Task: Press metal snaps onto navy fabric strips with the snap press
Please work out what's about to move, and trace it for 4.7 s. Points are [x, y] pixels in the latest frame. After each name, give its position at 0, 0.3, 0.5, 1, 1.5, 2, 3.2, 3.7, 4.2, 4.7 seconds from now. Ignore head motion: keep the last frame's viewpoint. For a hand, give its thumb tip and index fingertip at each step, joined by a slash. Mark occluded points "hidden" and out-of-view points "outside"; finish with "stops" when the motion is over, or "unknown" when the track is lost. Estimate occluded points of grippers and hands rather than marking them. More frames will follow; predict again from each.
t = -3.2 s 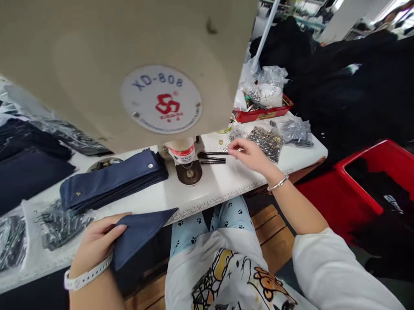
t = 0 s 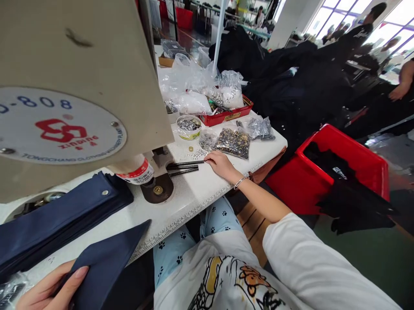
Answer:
navy fabric strip: hidden [110, 262] [110, 263] [109, 266] [110, 266] [109, 267] [172, 220] [171, 222] [168, 209] [171, 193]
small metal snap piece: hidden [207, 159] [179, 183] [152, 188] [155, 187] [150, 189] hidden hidden hidden hidden
right hand: [206, 160]/[204, 163] [206, 162]/[206, 162] [181, 180]/[180, 178] [152, 189]/[154, 183] [154, 188]/[156, 185] [156, 186]/[149, 184] [183, 205]/[179, 204] [154, 229]/[167, 223] [156, 205]/[170, 203] [155, 192]/[160, 188]

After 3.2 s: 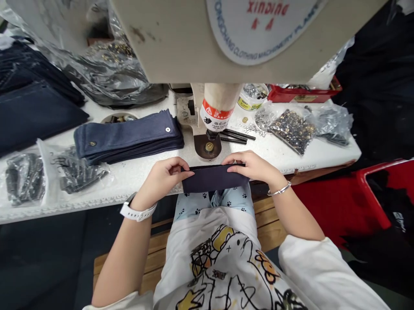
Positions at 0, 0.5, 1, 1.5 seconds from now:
navy fabric strip: [213, 178] [216, 180] [216, 167] [220, 154]
left hand: [194, 173]/[187, 172] [205, 169]/[201, 173] [208, 150]/[199, 160] [204, 133]/[205, 139]
right hand: [227, 170]/[222, 168] [202, 178]/[210, 178] [208, 158]/[217, 162] [209, 146]/[210, 145]

